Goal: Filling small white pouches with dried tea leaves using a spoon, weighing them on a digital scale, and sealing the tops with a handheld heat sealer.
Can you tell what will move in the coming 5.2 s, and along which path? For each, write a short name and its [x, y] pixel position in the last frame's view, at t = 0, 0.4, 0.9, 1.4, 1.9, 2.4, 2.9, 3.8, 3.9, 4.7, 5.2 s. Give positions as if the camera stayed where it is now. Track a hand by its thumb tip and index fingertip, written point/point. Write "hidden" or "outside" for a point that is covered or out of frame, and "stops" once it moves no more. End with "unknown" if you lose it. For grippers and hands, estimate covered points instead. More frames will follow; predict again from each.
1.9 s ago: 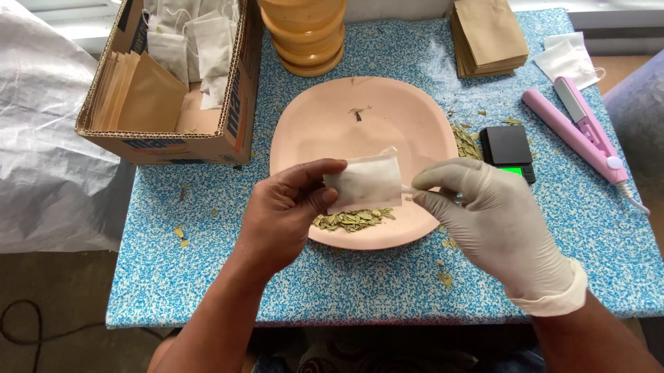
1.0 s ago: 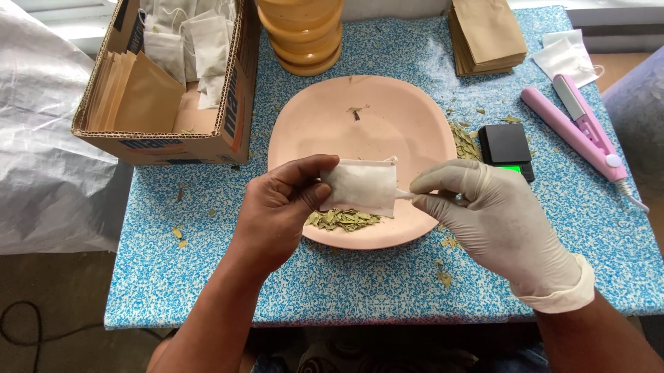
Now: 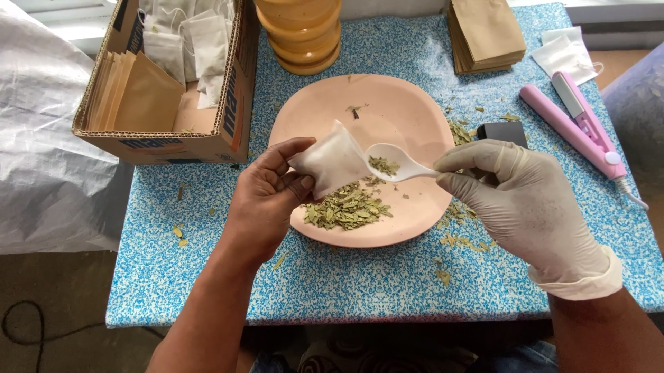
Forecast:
white drawstring tea pouch: [332, 161] [311, 145] [344, 162] [367, 177] [364, 180] [377, 175] [381, 172] [363, 180] [362, 183] stops
white plastic spoon: [417, 170] [398, 192] [385, 206] stops
left hand: [313, 181]/[313, 145] [307, 173]/[301, 154] [351, 194]/[342, 172] [361, 191]/[371, 174] [360, 190]/[366, 170] [335, 179]/[339, 169] [358, 205]/[354, 198] [355, 187]/[346, 181] [356, 189]/[343, 181] [341, 181]/[322, 145] [354, 193]/[342, 155]
right hand: [437, 181]/[436, 170] [406, 197]/[410, 192] [387, 189]/[388, 168] [381, 192]/[377, 180] [388, 190]/[388, 179] [398, 184]/[395, 170] [404, 181]/[402, 168] [382, 192]/[376, 179] [378, 195]/[371, 187] stops

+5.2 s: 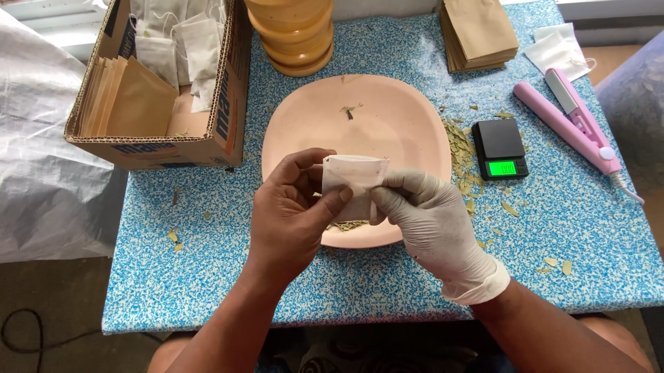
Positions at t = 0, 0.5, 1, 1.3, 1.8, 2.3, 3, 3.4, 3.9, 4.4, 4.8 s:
white drawstring tea pouch: [353, 186] [350, 181] [353, 178] [351, 179] [339, 175] stops
left hand: [347, 193]/[335, 155] [347, 190]/[333, 155] [364, 202]/[348, 162] [364, 203]/[353, 166] [354, 200]/[341, 165] [350, 196]/[334, 160] stops
right hand: [373, 193]/[364, 187] [365, 202]/[361, 182] [373, 197]/[373, 179] [374, 197]/[372, 180] [517, 133]/[504, 107] [520, 141]/[500, 116] [516, 136]/[499, 117] [519, 132]/[504, 116] outside stops

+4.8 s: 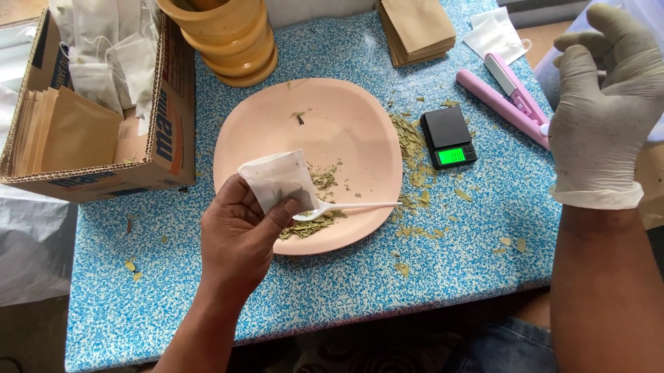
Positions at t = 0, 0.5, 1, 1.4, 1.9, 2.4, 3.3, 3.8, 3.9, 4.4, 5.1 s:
white drawstring tea pouch: [279, 183] [279, 182] [277, 180] [273, 178] [285, 184] [296, 189] [451, 99] [344, 160] [331, 171] [303, 175] [306, 176]
left hand: [296, 206]/[277, 167] [297, 205]/[279, 167] [295, 204]/[275, 166] [293, 201]/[274, 165] [304, 206]/[287, 171] [314, 211]/[301, 181] [304, 209]/[292, 176] [340, 210]/[325, 169] [340, 210]/[323, 170] [314, 205]/[299, 170] [315, 208]/[298, 173]
right hand: [574, 46]/[592, 16] [569, 48]/[581, 17] [569, 50]/[580, 17] [568, 51]/[577, 19] [333, 197]/[327, 161] [319, 203]/[311, 176] [467, 116]/[468, 89] [375, 181]/[368, 145] [362, 191]/[354, 155] [482, 133]/[469, 111] [453, 141]/[434, 119]

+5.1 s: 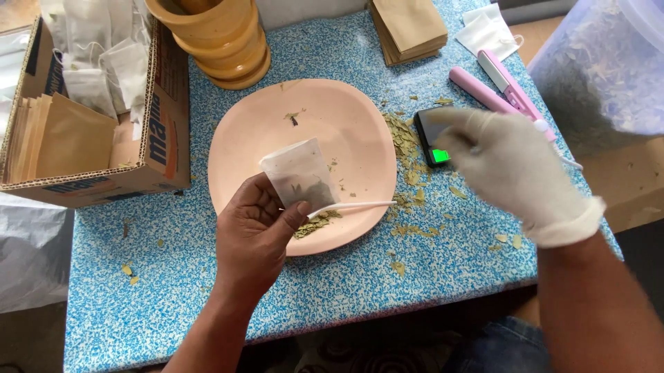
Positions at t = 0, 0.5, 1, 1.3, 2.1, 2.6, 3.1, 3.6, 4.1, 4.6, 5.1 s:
white drawstring tea pouch: [299, 176] [302, 180] [441, 104] [442, 109] [443, 117] stops
right hand: [444, 138]/[425, 116] [328, 195]/[326, 168] [455, 117]/[458, 90] [456, 119]/[460, 99] [480, 95]/[482, 87] [488, 90]/[485, 84] [485, 91]/[482, 88] [484, 91]/[482, 87] [484, 91]/[482, 86] [485, 95]/[483, 86] [461, 113]/[465, 102]

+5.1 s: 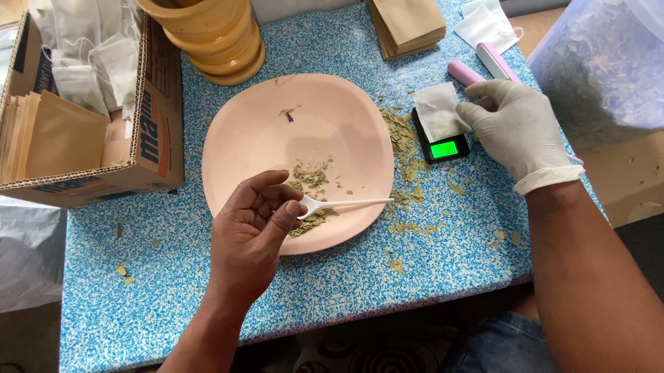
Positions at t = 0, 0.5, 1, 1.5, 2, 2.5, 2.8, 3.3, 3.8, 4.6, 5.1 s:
white drawstring tea pouch: [440, 112] [440, 111] [421, 96] [295, 173] [256, 167] [258, 170] [258, 171] [259, 170] [265, 172] [267, 174] [296, 177]
left hand: [296, 206]/[289, 176] [295, 205]/[288, 175] [303, 202]/[296, 173] [315, 195]/[305, 170] [277, 190]/[258, 160] [278, 193]/[260, 160] [278, 195]/[260, 160] [279, 194]/[263, 163] [282, 196]/[268, 165] [286, 197]/[270, 164] [314, 201]/[301, 168]
right hand: [460, 107]/[464, 96] [458, 111]/[460, 95] [446, 96]/[445, 64] [343, 168]/[335, 130] [461, 112]/[441, 92] [452, 115]/[439, 95] [454, 113]/[439, 95] [455, 115]/[439, 93] [475, 122]/[456, 101] [470, 125]/[447, 105] [358, 179]/[345, 137]

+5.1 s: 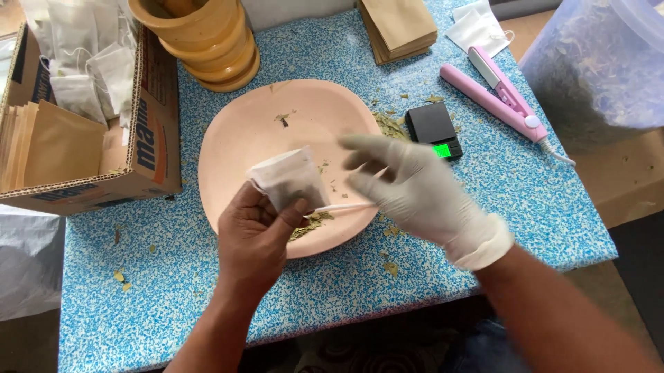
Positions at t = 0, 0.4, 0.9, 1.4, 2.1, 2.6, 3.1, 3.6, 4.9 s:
white drawstring tea pouch: [289, 181] [316, 171] [440, 95] [436, 106] [432, 115] stops
left hand: [307, 206]/[294, 173] [320, 211]/[305, 179] [239, 191]/[227, 162] [247, 193]/[237, 164] [247, 193]/[239, 165] [251, 193]/[242, 165] stops
right hand: [349, 183]/[336, 142] [338, 181]/[332, 136] [457, 108]/[464, 60] [451, 119]/[451, 75] [455, 109]/[461, 81] [459, 105]/[464, 77] [457, 104]/[465, 77] [458, 105]/[463, 77] [450, 108]/[453, 82]

